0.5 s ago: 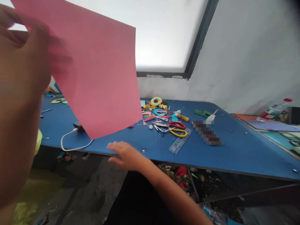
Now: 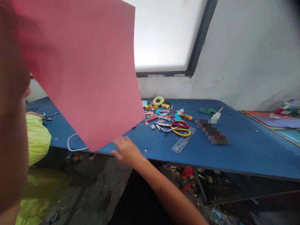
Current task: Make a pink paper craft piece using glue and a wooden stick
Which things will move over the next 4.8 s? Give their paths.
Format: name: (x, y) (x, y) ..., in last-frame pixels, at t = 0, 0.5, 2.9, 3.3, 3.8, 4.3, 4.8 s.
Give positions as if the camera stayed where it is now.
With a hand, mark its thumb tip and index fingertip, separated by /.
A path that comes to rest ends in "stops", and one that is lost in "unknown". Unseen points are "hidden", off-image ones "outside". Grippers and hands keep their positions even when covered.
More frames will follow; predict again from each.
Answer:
large pink paper sheet: hidden (129, 103) (148, 150) (148, 152) (147, 149) (147, 147) (146, 147)
right hand: (112, 153)/(113, 142) (112, 188)/(106, 184) (148, 145)/(146, 133) (145, 146)/(143, 134) (142, 147)/(140, 134) stops

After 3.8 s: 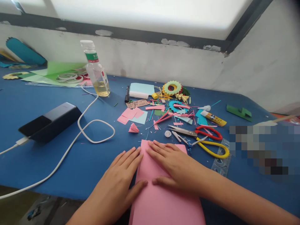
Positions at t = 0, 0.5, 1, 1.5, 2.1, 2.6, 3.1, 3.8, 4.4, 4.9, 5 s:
large pink paper sheet: (164, 193) (162, 187) (162, 187) (164, 187) (165, 190) (168, 205) (169, 200) (164, 197) stops
left hand: (143, 182)/(144, 154) (142, 177)/(146, 152) (143, 179)/(146, 154) (142, 178)/(145, 154) (142, 176)/(146, 154) (164, 184)/(153, 169) (182, 196)/(187, 187) (193, 213)/(192, 188) (182, 176)/(192, 171) (191, 185)/(195, 170) (188, 183)/(195, 169)
right hand: (152, 183)/(146, 149) (149, 180)/(143, 148) (149, 181)/(144, 149) (150, 181)/(144, 148) (150, 181)/(144, 146) (186, 204)/(171, 187) (216, 219)/(197, 202) (197, 160)/(186, 152) (203, 187)/(189, 177) (213, 221)/(194, 210) (212, 220)/(194, 211)

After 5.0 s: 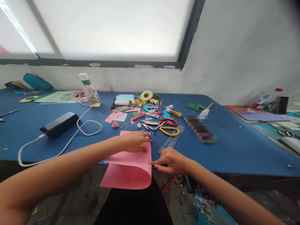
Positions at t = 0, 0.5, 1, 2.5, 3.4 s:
large pink paper sheet: (131, 159) (131, 158) (133, 161) (145, 157) (141, 168)
clear plastic stencil ruler: (171, 139) (171, 139) (171, 139) (189, 138) (130, 132)
left hand: (146, 149)/(152, 143) (146, 147)/(152, 141) (146, 146)/(151, 141) (138, 135)/(137, 135) (130, 155)/(130, 150)
right hand: (156, 165)/(149, 165) (155, 162)/(151, 165) (153, 154)/(146, 160) (194, 148)/(194, 139) (124, 145)/(126, 137)

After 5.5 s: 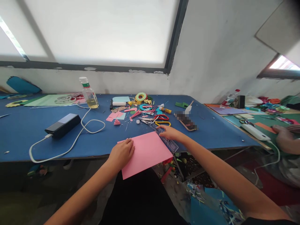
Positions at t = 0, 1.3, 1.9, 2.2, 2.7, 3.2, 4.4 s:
large pink paper sheet: (144, 153) (143, 140) (135, 138) (135, 140) (139, 145) (141, 144) (129, 144)
clear plastic stencil ruler: (166, 140) (160, 129) (156, 130) (158, 130) (162, 134) (173, 133) hidden
left hand: (134, 146)/(134, 143) (127, 144)/(130, 146) (122, 149)/(127, 148) (123, 152)/(129, 151) (127, 158)/(133, 155) (127, 156)/(134, 151) (135, 156)/(139, 157)
right hand: (157, 133)/(157, 131) (159, 127)/(158, 123) (161, 133)/(160, 129) (152, 130)/(151, 126) (158, 131)/(158, 128) (171, 134)/(171, 133) (143, 150)/(147, 147)

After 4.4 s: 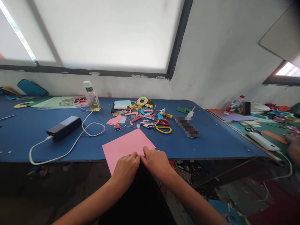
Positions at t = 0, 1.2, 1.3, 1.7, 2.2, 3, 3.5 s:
large pink paper sheet: (127, 149) (158, 161) (163, 167) (161, 166) (160, 164) (160, 165) (176, 165)
clear plastic stencil ruler: hidden (179, 136) (181, 137) (169, 151) (155, 146) (148, 135) (181, 113)
left hand: (133, 162)/(137, 164) (145, 167)/(150, 167) (145, 168)/(151, 167) (144, 167)/(146, 165) (141, 166)/(146, 162) (142, 163)/(146, 161) (140, 172)/(145, 172)
right hand: (141, 156)/(146, 153) (177, 138)/(181, 142) (178, 138)/(182, 142) (147, 149)/(153, 147) (141, 153)/(144, 148) (137, 136)/(138, 131) (177, 116)/(183, 121)

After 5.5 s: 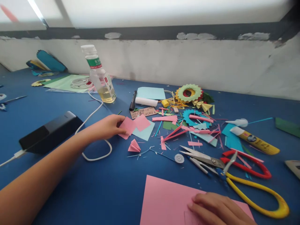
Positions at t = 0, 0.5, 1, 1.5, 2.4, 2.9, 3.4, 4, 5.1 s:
small pink paper square: (128, 126) (130, 115) (144, 127) (144, 127) (144, 127) (144, 127) (144, 127) (164, 123) (228, 205)
small pink paper square: (124, 133) (124, 133) (124, 134) (124, 135) (123, 138) (114, 129) (169, 208) (172, 223) hidden
left hand: (131, 133)/(128, 129) (132, 117)/(129, 122) (143, 140)/(140, 119) (129, 137)/(126, 129) (126, 142)/(123, 133) (128, 132)/(121, 128) (174, 206)/(179, 180) (173, 142)/(167, 134) (220, 223)/(223, 221)

